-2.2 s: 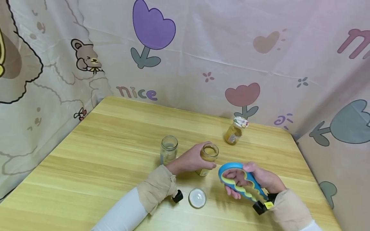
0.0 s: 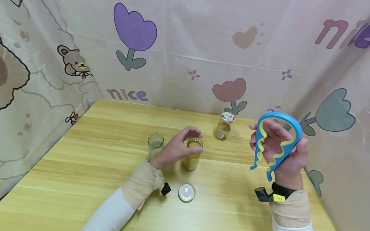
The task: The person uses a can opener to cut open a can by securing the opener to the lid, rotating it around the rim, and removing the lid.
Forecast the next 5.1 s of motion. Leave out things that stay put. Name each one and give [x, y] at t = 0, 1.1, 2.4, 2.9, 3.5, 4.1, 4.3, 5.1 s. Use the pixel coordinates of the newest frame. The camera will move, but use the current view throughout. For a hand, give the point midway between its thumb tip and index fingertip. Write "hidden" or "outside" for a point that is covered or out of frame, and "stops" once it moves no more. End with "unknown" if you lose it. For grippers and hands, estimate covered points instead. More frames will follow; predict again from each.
blue and yellow jar opener: [275, 142] [299, 147] [294, 145] [292, 145] [289, 145] [273, 149] [270, 150] [273, 133]
short glass jar with yellow contents: [223, 128] [223, 128] [225, 125] [226, 124] [226, 128] [228, 137] [229, 141] [228, 159]
white lid with colorful printed top: [228, 117] [228, 117] [228, 116] [228, 116] [228, 120] [231, 129] [232, 134] [232, 152]
left hand: [198, 141] [234, 133] [223, 121] [224, 118] [225, 125] [230, 136] [231, 140] [233, 160]
right hand: [281, 130] [304, 138] [297, 139] [296, 138] [293, 136] [275, 141] [271, 141] [272, 124]

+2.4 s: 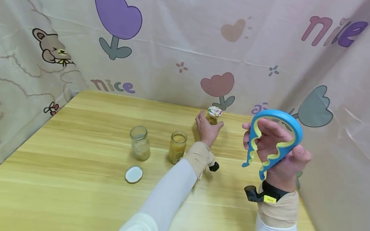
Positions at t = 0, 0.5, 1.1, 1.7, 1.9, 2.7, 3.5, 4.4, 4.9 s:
blue and yellow jar opener: [272, 140] [271, 140] [268, 140] [252, 143] [249, 145] [255, 128] [247, 125] [222, 153] [220, 158]
short glass jar with yellow contents: [213, 120] [213, 119] [213, 123] [215, 132] [215, 136] [213, 154] [206, 161] stops
white lid with colorful printed top: [215, 111] [215, 111] [215, 115] [217, 125] [218, 129] [216, 147] [209, 153] stops
left hand: [210, 116] [211, 113] [212, 120] [216, 131] [217, 135] [218, 155] [211, 162] stops
right hand: [276, 134] [275, 133] [272, 131] [254, 135] [250, 135] [254, 119] [245, 122] [221, 156] [220, 162]

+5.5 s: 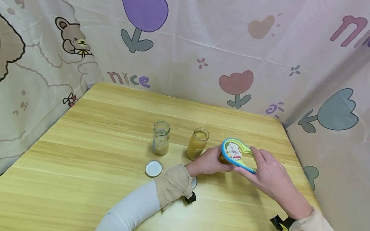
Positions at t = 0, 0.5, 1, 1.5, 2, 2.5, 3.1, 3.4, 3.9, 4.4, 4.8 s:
left hand: [233, 160] [233, 160] [233, 160] [232, 160] [233, 161] [233, 161] [233, 163] [232, 166] stops

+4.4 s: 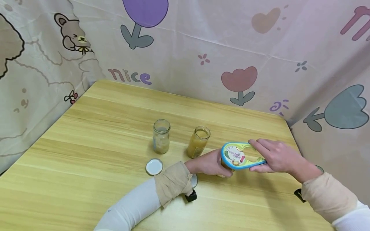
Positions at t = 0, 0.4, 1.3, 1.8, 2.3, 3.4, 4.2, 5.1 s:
blue and yellow jar opener: [246, 155] [246, 155] [261, 150] [262, 164] [264, 183] [255, 199] [248, 202] [247, 204]
short glass jar with yellow contents: [227, 165] [226, 165] [230, 163] [230, 162] [231, 160] [231, 155] stops
white lid with colorful printed top: [235, 155] [234, 155] [251, 144] [256, 154] [256, 164] [247, 181] [239, 185] [237, 189]
left hand: [233, 167] [233, 166] [232, 168] [232, 168] [233, 166] [234, 157] stops
right hand: [248, 158] [248, 157] [262, 154] [266, 174] [261, 184] [251, 203] [244, 210] [242, 223]

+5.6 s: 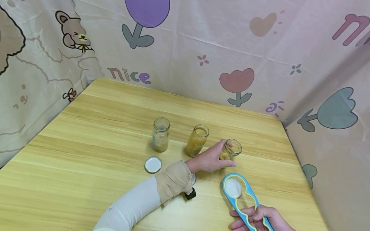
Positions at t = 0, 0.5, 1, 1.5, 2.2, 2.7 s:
blue and yellow jar opener: [244, 201] [245, 200] [264, 188] [267, 171] [264, 164] [262, 165]
left hand: [232, 156] [231, 156] [232, 156] [230, 154] [214, 175] [162, 158]
right hand: [238, 220] [241, 220] [252, 195] [260, 176] [265, 169] [264, 171]

